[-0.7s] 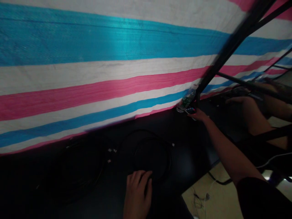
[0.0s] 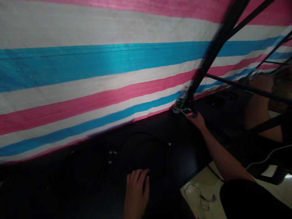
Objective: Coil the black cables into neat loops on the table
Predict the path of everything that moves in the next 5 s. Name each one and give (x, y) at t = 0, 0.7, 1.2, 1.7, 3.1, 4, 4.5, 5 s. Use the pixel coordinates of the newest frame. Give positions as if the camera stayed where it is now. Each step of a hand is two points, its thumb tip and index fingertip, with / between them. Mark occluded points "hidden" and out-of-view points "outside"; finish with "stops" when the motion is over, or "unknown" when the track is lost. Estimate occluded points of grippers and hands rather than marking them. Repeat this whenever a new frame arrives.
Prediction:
black cable: (149, 156) (149, 156) (151, 154) (151, 160) (149, 167) stops
left hand: (147, 178)/(150, 171) (147, 177)/(151, 170) (137, 149)/(137, 143) (135, 144)/(135, 137) (136, 144)/(135, 142) stops
right hand: (187, 117)/(195, 112) (178, 110)/(189, 107) (156, 126)/(156, 124) (136, 138)/(136, 140) (187, 117)/(196, 112) (188, 117)/(192, 111) stops

